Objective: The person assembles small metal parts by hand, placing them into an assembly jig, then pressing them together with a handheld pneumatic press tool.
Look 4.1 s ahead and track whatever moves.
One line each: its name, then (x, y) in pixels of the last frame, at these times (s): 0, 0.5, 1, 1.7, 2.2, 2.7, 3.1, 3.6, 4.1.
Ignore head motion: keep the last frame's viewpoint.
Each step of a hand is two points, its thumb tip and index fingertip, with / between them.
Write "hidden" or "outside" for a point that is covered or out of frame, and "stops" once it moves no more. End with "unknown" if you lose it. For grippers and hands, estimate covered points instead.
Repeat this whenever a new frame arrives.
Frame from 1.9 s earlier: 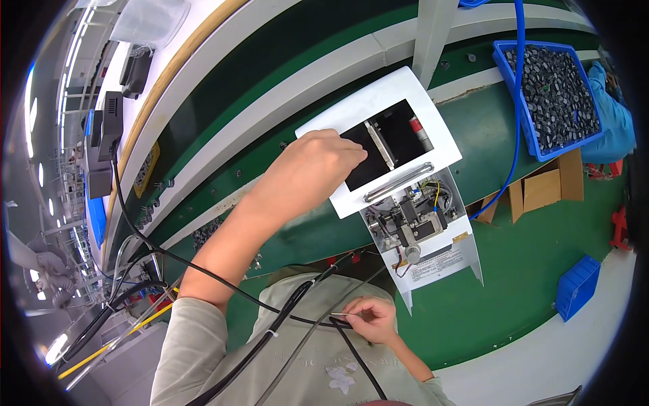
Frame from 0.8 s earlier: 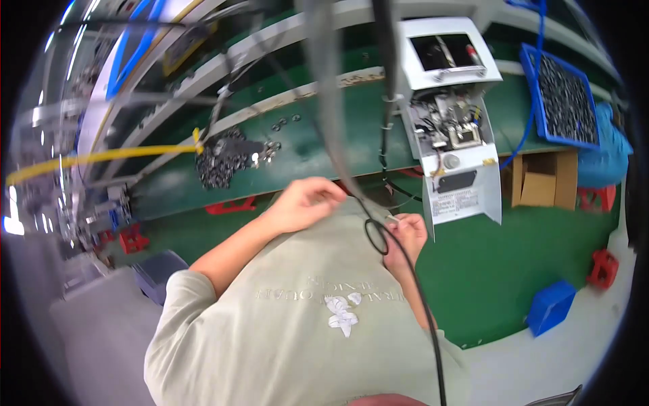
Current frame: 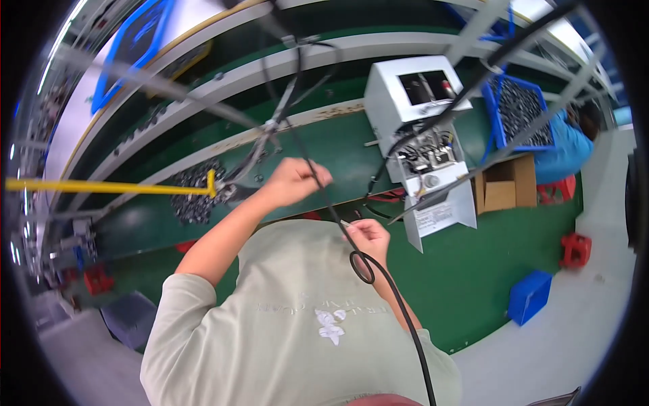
thin metal strip: (347, 224) (325, 173) (346, 164) hidden hidden hidden hidden hidden hidden
round gray plug insert: hidden hidden hidden (274, 110) (274, 110) (260, 116) (240, 126) (239, 145) (238, 168)
left hand: (323, 180)/(324, 182) (399, 90)/(400, 88) (395, 170)/(393, 169) (147, 162)/(138, 162) (142, 153)/(139, 156) (189, 141)/(185, 129) (206, 135)/(201, 133) (190, 131)/(189, 130) (189, 135)/(188, 133)
right hand: (350, 228)/(351, 227) (328, 176)/(326, 176) (346, 172)/(343, 169) (302, 158)/(304, 149) (297, 100)/(314, 87) (248, 127)/(248, 111) (236, 130)/(232, 125) (250, 137)/(247, 128) (278, 211)/(290, 195)

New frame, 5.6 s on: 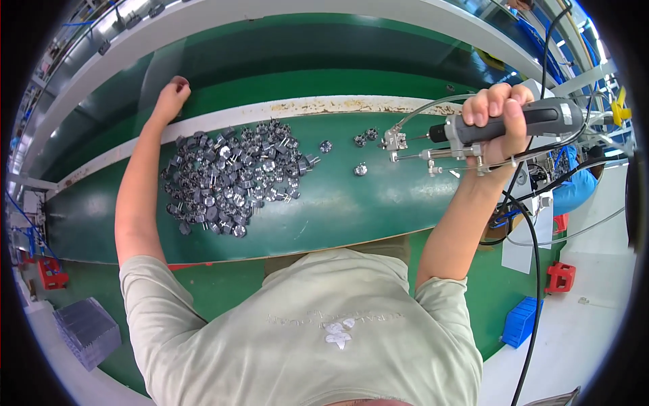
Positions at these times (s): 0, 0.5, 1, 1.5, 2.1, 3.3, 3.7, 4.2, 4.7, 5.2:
gray handheld pneumatic tool: (502, 122) (504, 135) (506, 138) (489, 106) (509, 133) (503, 99) (505, 96) (512, 107) (499, 99) (505, 97)
left hand: (186, 86)/(185, 84) (215, 146)/(213, 140) (199, 197)/(191, 192) (291, 255)/(294, 254) (271, 268)/(270, 264) (346, 181)/(353, 122) (386, 174)/(407, 134) (320, 170)/(323, 161) (310, 121)/(305, 104) (320, 89)/(316, 78)
right hand: (506, 105)/(514, 101) (532, 118)/(528, 117) (528, 118)/(525, 113) (534, 100)/(521, 90) (502, 114)/(515, 111) (532, 95)/(522, 90) (531, 97)/(522, 90) (536, 103)/(531, 107) (508, 94)/(506, 90) (524, 98)/(524, 94)

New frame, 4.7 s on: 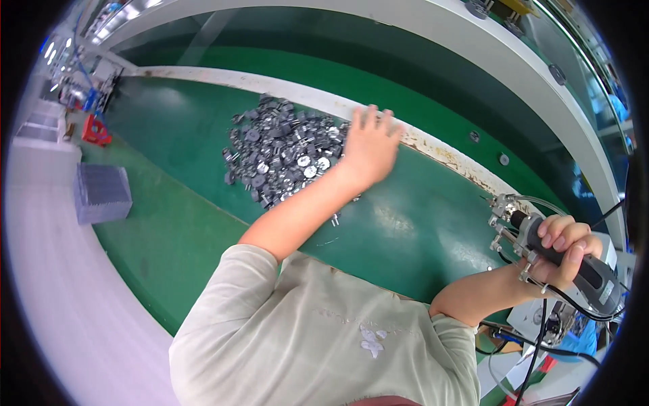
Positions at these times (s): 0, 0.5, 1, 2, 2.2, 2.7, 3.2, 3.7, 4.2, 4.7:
gray handheld pneumatic tool: (563, 254) (568, 258) (572, 257) (562, 244) (555, 246) (524, 258) (503, 253) (499, 249) (497, 248) (487, 234)
round gray plug insert: (474, 137) (474, 137) (431, 167) (427, 199) (427, 199) (426, 214) stops
round gray plug insert: hidden (348, 108) (348, 108) (341, 114) (356, 126) hidden hidden hidden hidden hidden
left hand: (391, 145)/(394, 125) (416, 117)/(418, 103) (437, 176)/(440, 171) (342, 121)/(348, 105) (368, 133)/(371, 116) (412, 224)/(425, 211) (411, 225)/(421, 209) unknown
right hand: (574, 251)/(576, 243) (585, 261)/(589, 256) (581, 247)/(589, 246) (582, 245)/(583, 243) (570, 243)/(577, 238) (517, 259)/(539, 250) (499, 264)/(519, 251) (496, 266)/(515, 248) (493, 265)/(511, 247) (474, 233)/(489, 228)

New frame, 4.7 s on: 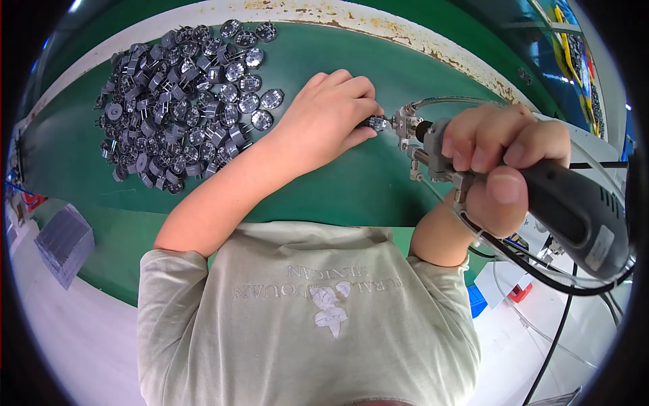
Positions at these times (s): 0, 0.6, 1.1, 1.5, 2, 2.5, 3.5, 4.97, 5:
gray handheld pneumatic tool: (517, 180) (526, 211) (519, 204) (513, 203) (513, 215) (537, 217) (535, 214) (522, 185) (524, 197)
round gray plug insert: (377, 123) (378, 125) (379, 123) (377, 125) (375, 124) outside outside hidden hidden
left hand: (366, 134)/(374, 115) (364, 136)/(376, 116) (364, 137)/(378, 115) (365, 138)/(378, 117) (368, 134)/(378, 117) outside (376, 144)/(389, 122) (371, 141)/(382, 122) (370, 143)/(382, 123)
right hand: (495, 183)/(515, 162) (529, 248)/(550, 213) (521, 246)/(533, 209) (512, 245)/(527, 211) (500, 265)/(529, 210) (535, 252)/(547, 202) (521, 237)/(552, 209) (497, 200)/(527, 168) (497, 216)/(533, 176)

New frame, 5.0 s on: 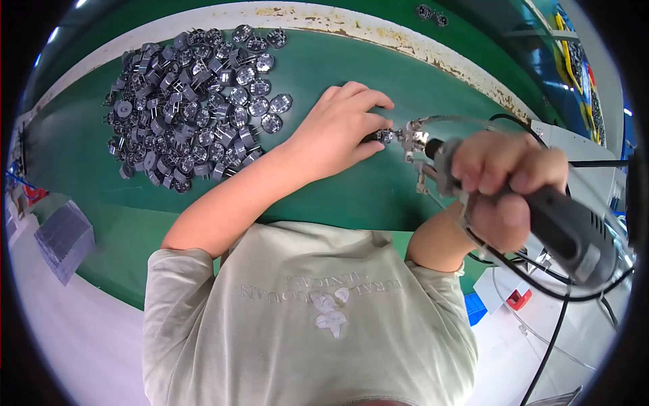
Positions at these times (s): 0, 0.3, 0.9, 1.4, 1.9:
gray handheld pneumatic tool: (519, 198) (517, 246) (497, 243) (489, 239) (519, 295)
round gray plug insert: (384, 135) (381, 147) (383, 154) (385, 150) (343, 39)
left hand: (374, 146)/(386, 127) (369, 156)/(383, 136) (370, 162)/(385, 145) (371, 157)/(386, 142) (335, 46)/(341, 26)
right hand: (493, 215)/(528, 178) (510, 295)/(535, 249) (488, 278)/(516, 238) (443, 244)/(488, 231) (495, 326)/(529, 287)

